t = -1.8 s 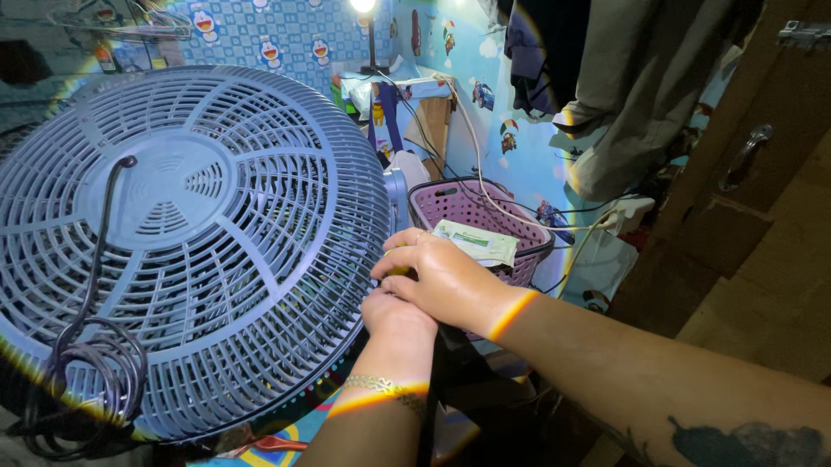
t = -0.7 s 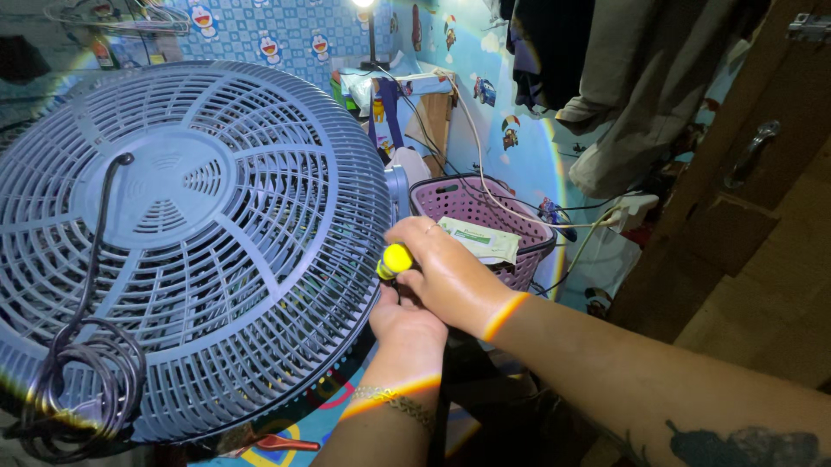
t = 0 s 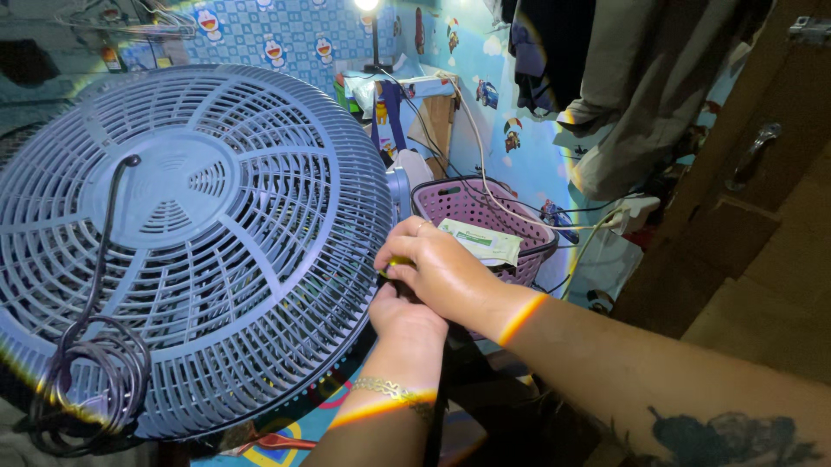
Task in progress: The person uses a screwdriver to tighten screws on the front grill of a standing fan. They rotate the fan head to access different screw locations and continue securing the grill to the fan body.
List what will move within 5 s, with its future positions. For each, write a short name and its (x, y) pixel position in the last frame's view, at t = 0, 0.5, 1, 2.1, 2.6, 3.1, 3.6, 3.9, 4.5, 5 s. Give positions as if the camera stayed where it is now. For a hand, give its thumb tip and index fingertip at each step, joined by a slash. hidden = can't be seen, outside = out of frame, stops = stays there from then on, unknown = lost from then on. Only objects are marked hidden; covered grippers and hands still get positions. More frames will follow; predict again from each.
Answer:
stubby yellow and blue screwdriver: (395, 263) (388, 259) (393, 257) (393, 264) (423, 266) (445, 258) (517, 290) (511, 300) (525, 314) (455, 254)
left hand: (388, 278)/(397, 254) (372, 286)/(379, 271) (377, 284)/(386, 264) (374, 285)/(382, 271) (369, 289)/(378, 274) (374, 295)/(389, 279) (402, 290)/(422, 280) (418, 281)/(442, 273) (405, 281)/(430, 276) (389, 277)/(401, 276)
right hand: (392, 276)/(381, 265) (406, 267)/(378, 242) (394, 269)/(384, 217) (411, 275)/(388, 244) (432, 280)/(429, 247) (462, 262)/(462, 247) (539, 286)/(521, 290) (531, 303)/(507, 300) (539, 312)/(516, 315) (474, 248)/(460, 248)

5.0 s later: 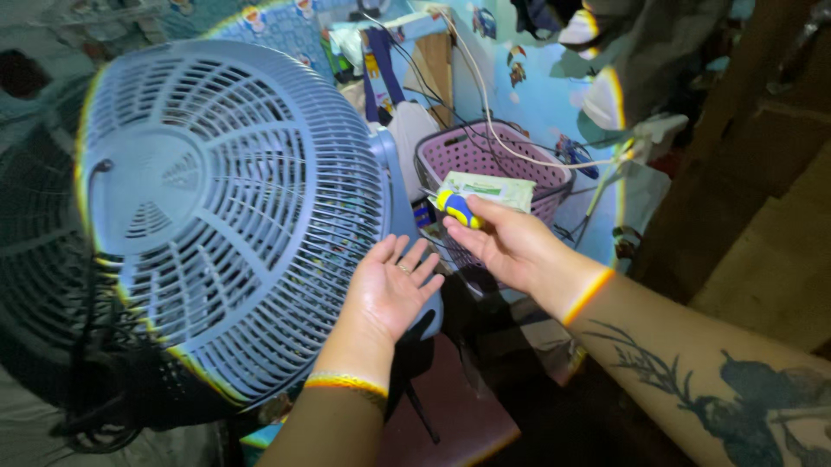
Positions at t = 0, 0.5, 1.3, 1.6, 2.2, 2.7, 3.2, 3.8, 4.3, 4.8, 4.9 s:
stubby yellow and blue screwdriver: (456, 208) (413, 180) (413, 190) (415, 181) (382, 236) (291, 398) (240, 424) stops
left hand: (390, 239)/(406, 236) (395, 241)/(409, 239) (416, 249)/(421, 248) (416, 251)/(419, 247) (366, 314)/(379, 306) (206, 409)/(224, 388) (212, 403)/(245, 382) (202, 397)/(241, 369) (193, 399)/(259, 370) (173, 397)/(260, 382) (172, 398)/(258, 374)
right hand: (474, 199)/(461, 200) (399, 190)/(423, 165) (398, 200)/(428, 187) (402, 185)/(429, 175) (373, 230)/(398, 223) (293, 397)/(294, 375) (223, 432)/(237, 422) (219, 436)/(242, 439) (219, 443)/(245, 444) (208, 427)/(238, 419) (211, 427)/(237, 419)

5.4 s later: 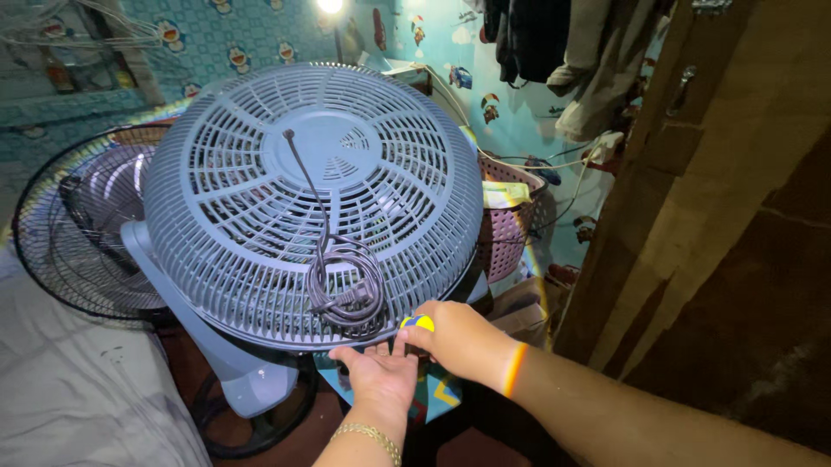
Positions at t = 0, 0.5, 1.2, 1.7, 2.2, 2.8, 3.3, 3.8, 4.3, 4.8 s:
stubby yellow and blue screwdriver: (417, 326) (417, 327) (397, 325) (399, 336) (403, 317) (409, 317) (391, 321) (394, 319) (399, 327) (398, 320)
right hand: (404, 334)/(414, 329) (412, 338)/(419, 321) (398, 336)/(409, 312) (415, 350)/(402, 335) (413, 349)/(391, 329) (401, 331)/(404, 307) (396, 340)/(389, 311) (385, 356)/(374, 307) (406, 342)/(389, 319) (419, 343)/(387, 336)

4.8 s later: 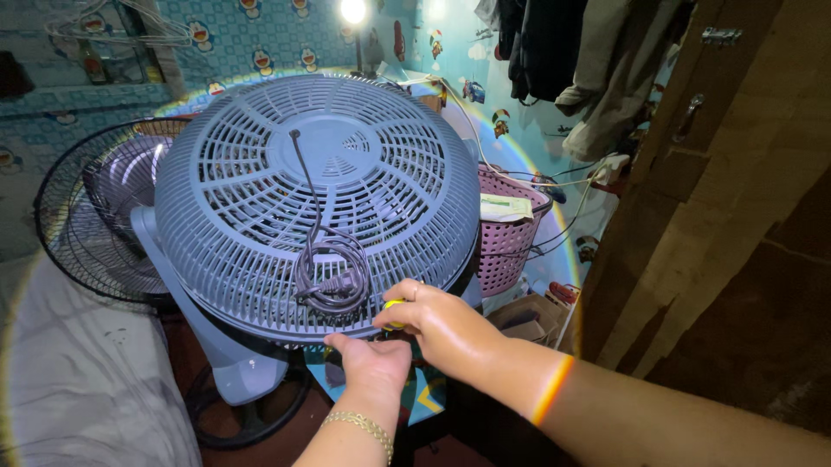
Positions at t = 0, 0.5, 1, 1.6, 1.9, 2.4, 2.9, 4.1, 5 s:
right hand: (411, 334)/(380, 324) (397, 324)/(400, 279) (402, 333)/(381, 305) (400, 334)/(386, 300) (398, 335)/(370, 307) (404, 330)/(374, 303) (397, 333)/(372, 322) (406, 334)/(390, 300) (416, 322)/(388, 305)

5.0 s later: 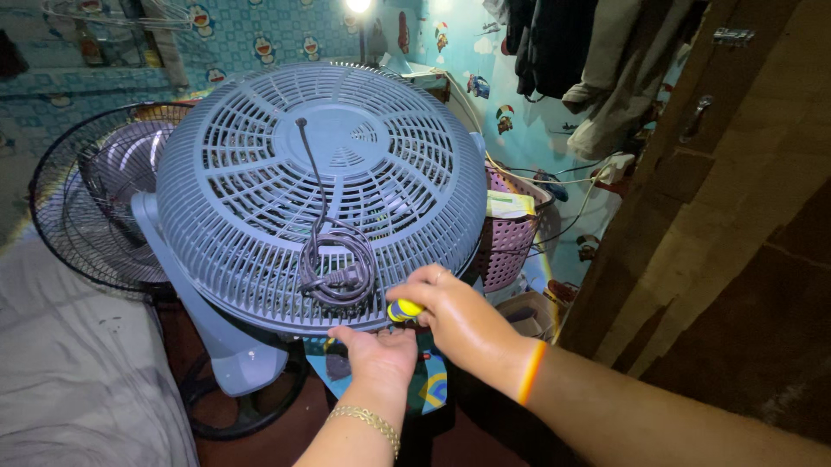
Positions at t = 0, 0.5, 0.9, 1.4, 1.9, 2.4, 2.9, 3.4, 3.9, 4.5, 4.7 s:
stubby yellow and blue screwdriver: (404, 310) (406, 311) (409, 320) (413, 317) (413, 316) (411, 318) (401, 321) (398, 326) (400, 326) (403, 326) (408, 321)
left hand: (329, 329)/(375, 298) (330, 332)/(372, 299) (377, 332)/(392, 325) (388, 330)/(397, 320) (382, 330)/(388, 321) (381, 329)/(393, 321) (382, 332)/(404, 315) (382, 327)/(396, 316) stops
right hand: (423, 316)/(395, 298) (416, 326)/(398, 287) (432, 331)/(404, 309) (422, 339)/(413, 327) (431, 329)/(411, 302) (418, 327)/(409, 304) (407, 340)/(381, 313) (413, 353)/(387, 336) (413, 338)/(391, 311) (423, 340)/(399, 320) (414, 348)/(391, 331)

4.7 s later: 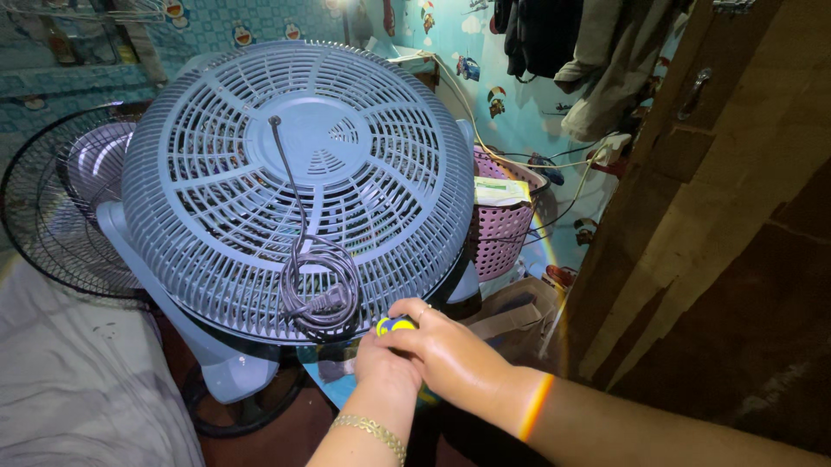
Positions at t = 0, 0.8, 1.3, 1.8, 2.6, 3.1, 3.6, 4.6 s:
stubby yellow and blue screwdriver: (395, 327) (396, 335) (423, 376) (487, 347) (493, 349) (355, 331) (174, 271) (79, 265)
left hand: (373, 329)/(387, 320) (370, 330)/(390, 315) (375, 351)/(388, 350) (398, 351)/(393, 345) (377, 347)/(370, 345) (257, 356)/(226, 348) (157, 329)/(180, 325) (166, 313)/(195, 304)
right hand: (402, 356)/(377, 339) (415, 352)/(389, 332) (451, 398)/(424, 382) (495, 362)/(489, 331) (511, 347)/(497, 345) (388, 316)/(359, 314) (198, 261)/(194, 250) (69, 278)/(63, 257)

